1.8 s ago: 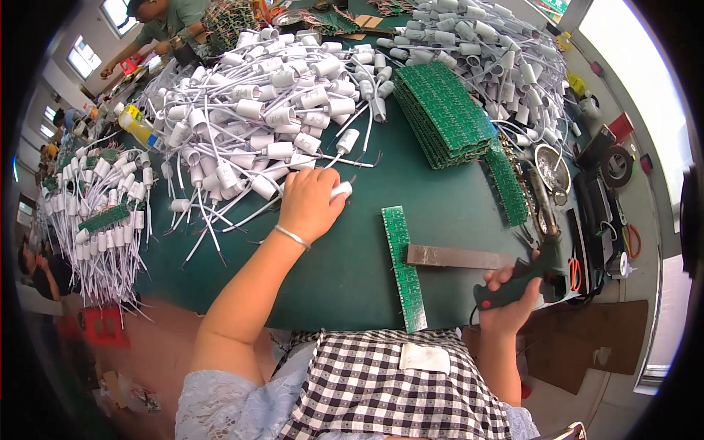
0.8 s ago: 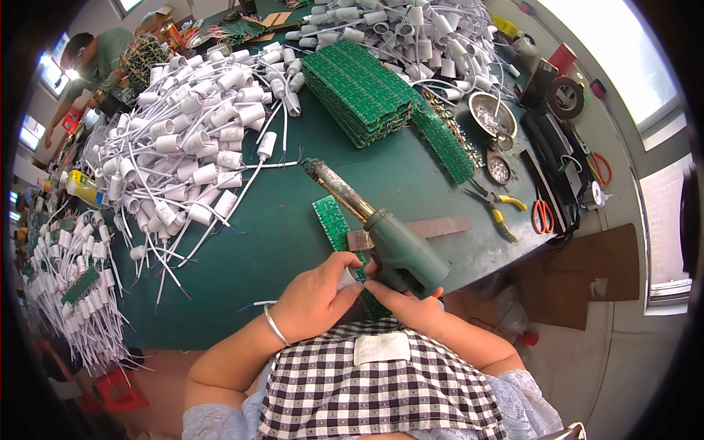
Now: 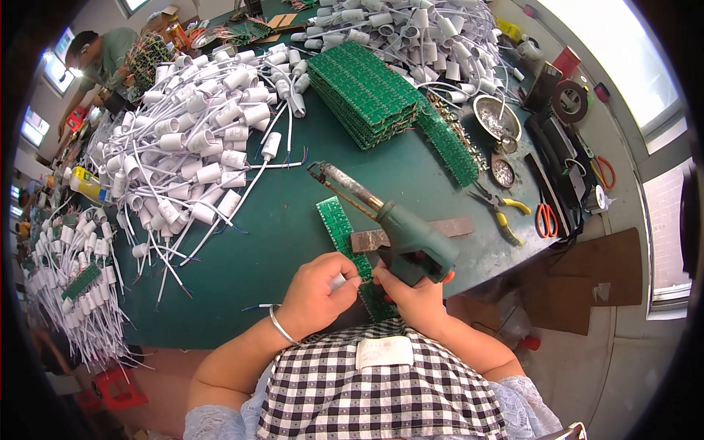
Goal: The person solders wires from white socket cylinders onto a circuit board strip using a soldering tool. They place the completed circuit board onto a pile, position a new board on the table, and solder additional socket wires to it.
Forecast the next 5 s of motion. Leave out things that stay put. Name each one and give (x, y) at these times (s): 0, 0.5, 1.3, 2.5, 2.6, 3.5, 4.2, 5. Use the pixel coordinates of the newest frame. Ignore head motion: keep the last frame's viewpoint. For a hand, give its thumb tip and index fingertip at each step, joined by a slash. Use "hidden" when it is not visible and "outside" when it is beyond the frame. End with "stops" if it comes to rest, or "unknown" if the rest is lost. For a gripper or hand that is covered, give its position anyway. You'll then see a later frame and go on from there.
green soldering gun: (411, 239) (391, 245) (402, 236) (461, 235) (454, 239) (422, 260) (433, 250) (429, 251)
white socket with wire: (338, 283) (338, 287) (337, 278) (299, 218) (300, 217) (306, 222) (306, 222) (297, 220)
left hand: (355, 282)/(351, 279) (355, 284)/(351, 280) (356, 280)/(350, 273) (310, 217)/(306, 214) stops
right hand: (375, 273)/(380, 264) (365, 283)/(366, 268) (376, 280)/(375, 268) (443, 266)/(440, 231) (437, 271)/(434, 236) (407, 294)/(406, 275) (414, 282)/(415, 258) (414, 283)/(412, 254)

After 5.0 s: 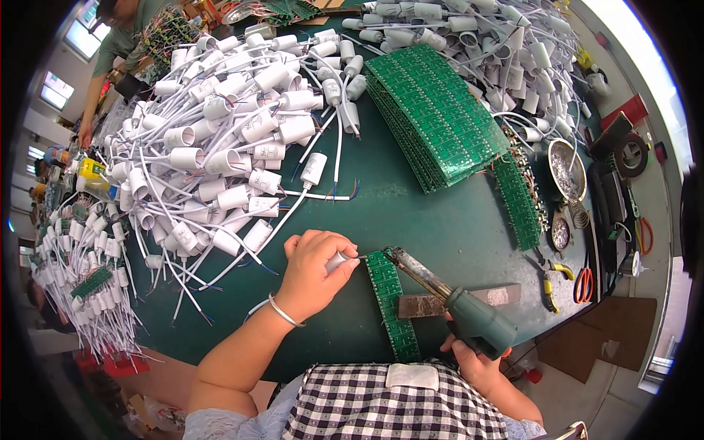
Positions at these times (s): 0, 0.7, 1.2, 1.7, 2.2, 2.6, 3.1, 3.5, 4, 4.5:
green soldering gun: (473, 316) (458, 321) (473, 318) (462, 319) (459, 319) (472, 317) (456, 321) (499, 323) (611, 244) (604, 297)
white socket with wire: (337, 262) (345, 266) (344, 265) (343, 262) (345, 264) (345, 263) (344, 263) (349, 257) (333, 253) (348, 249)
left hand: (350, 264)/(348, 259) (355, 263)/(352, 261) (354, 261)/(351, 261) (352, 263)/(351, 261) (352, 264)/(353, 262) (352, 263)/(352, 261) (354, 264)/(352, 263) (355, 260)/(354, 257) (348, 260)/(346, 257) (349, 252)/(346, 242)
right hand: (451, 347)/(455, 314) (437, 353)/(449, 321) (448, 343)/(448, 327) (442, 350)/(445, 329) (442, 348)/(446, 325) (449, 345)/(448, 330) (439, 349)/(441, 331) (468, 343)/(474, 316) (599, 258)/(608, 248) (586, 308)/(597, 280)

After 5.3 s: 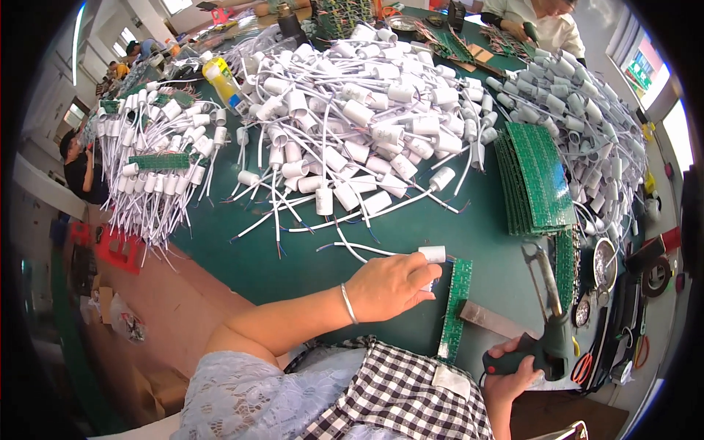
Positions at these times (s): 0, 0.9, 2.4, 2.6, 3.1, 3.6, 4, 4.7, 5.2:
green soldering gun: (550, 343) (489, 305) (485, 312) (484, 310) (487, 312) (548, 374) (546, 422) (525, 424) (522, 436)
white socket with wire: (426, 284) (428, 322) (425, 321) (424, 320) (425, 327) (376, 383) hidden hidden hidden
left hand: (426, 291)/(436, 270) (438, 324)/(440, 319) (435, 326)/(433, 325) (434, 325)/(433, 324) (432, 331)/(437, 325) (376, 388)/(396, 376) (386, 346)/(400, 343) (373, 318)/(384, 315) (375, 318)/(387, 313)
right hand: (529, 356)/(524, 337) (448, 321)/(456, 316) (445, 331)/(456, 318) (444, 330)/(456, 316) (452, 330)/(465, 317) (504, 372)/(521, 362) (501, 415)/(535, 403) (490, 418)/(507, 411) (487, 428)/(506, 422)

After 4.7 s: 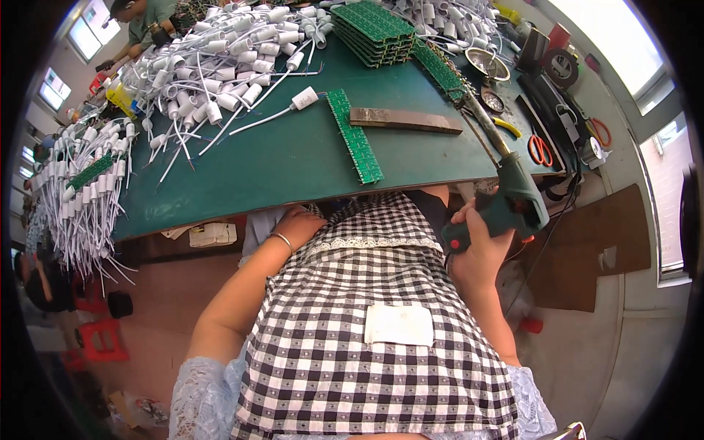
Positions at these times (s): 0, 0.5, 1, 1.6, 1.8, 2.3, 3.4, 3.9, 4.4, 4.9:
green soldering gun: (517, 195) (525, 204) (515, 175) (507, 133) (490, 121) (492, 126) (498, 142) (490, 145) stops
white socket with wire: (295, 60) (295, 60) (295, 60) (295, 60) (295, 60) (295, 60) (295, 60) (294, 65) (157, 37) (239, 46)
left hand: (313, 225)/(324, 220) (315, 223)/(324, 214) (312, 216)/(316, 209) (107, 326)/(77, 238) (132, 380)/(82, 306) (140, 419)/(85, 364) (242, 46)/(245, 33) (300, 72)/(298, 61) (165, 25)/(117, 38) (266, 64)/(257, 35)
right hand: (470, 210)/(484, 197) (476, 220)/(493, 205) (468, 201)/(490, 176) (473, 152)/(489, 133) (460, 139)/(471, 123) (458, 138)/(472, 123) (466, 154)/(481, 139) (459, 162)/(473, 148) stops

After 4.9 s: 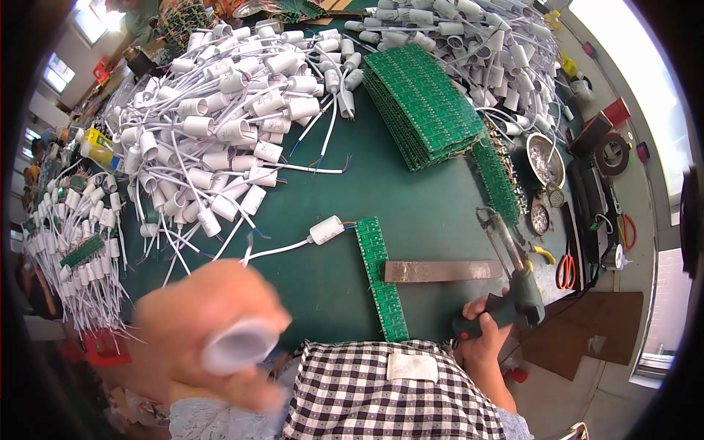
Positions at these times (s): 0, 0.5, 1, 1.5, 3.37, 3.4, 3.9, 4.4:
green soldering gun: (523, 295) (506, 298) (483, 301) (463, 303) (464, 305) (464, 305) (456, 309) (454, 312)
white socket with wire: (239, 345) (329, 249) (331, 243) (333, 252) (331, 258) stops
left hand: (296, 383)/(263, 346) (339, 250)/(337, 237) (341, 247)/(343, 240) (341, 248)/(339, 244) (339, 254)/(339, 244) (339, 253)/(339, 244) (340, 252)/(342, 249) (340, 251)/(343, 249)
right hand: (485, 317)/(503, 286) (464, 328)/(472, 296) (443, 329)/(447, 304) (440, 321)/(436, 303) (440, 322)/(436, 308) (439, 322)/(436, 309) (435, 326)/(436, 305) (432, 335)/(430, 317)

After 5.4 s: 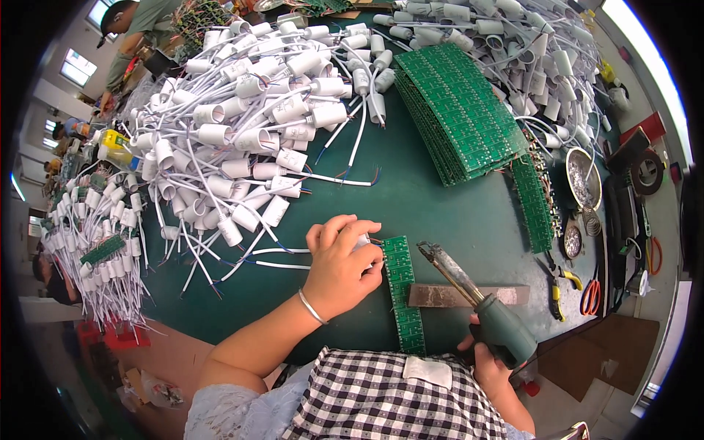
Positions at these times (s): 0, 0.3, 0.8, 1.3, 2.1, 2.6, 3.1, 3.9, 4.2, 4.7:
green soldering gun: (502, 326) (506, 327) (512, 324) (514, 323) (506, 328) (482, 345) (477, 342) (472, 339) (479, 336) (487, 335)
white socket with wire: (367, 265) (357, 253) stops
white socket with wire: (361, 82) (361, 82) (342, 225) (329, 216) (365, 261) (368, 280) (368, 277) hidden hidden (369, 279)
left hand: (372, 265)/(373, 261) (362, 157)/(350, 138) (257, 224)/(263, 209) (335, 226)/(334, 202) (380, 272)/(379, 268) (371, 277)/(373, 273) (371, 277)/(375, 273) unknown
right hand: (476, 347)/(478, 317) (481, 347)/(488, 319) (485, 345)/(489, 320) (488, 346)/(494, 320) (482, 346)/(488, 319) (459, 361)/(459, 348) (453, 361)/(453, 346) (449, 360)/(452, 341) (455, 356)/(458, 341) (464, 354)/(463, 338)

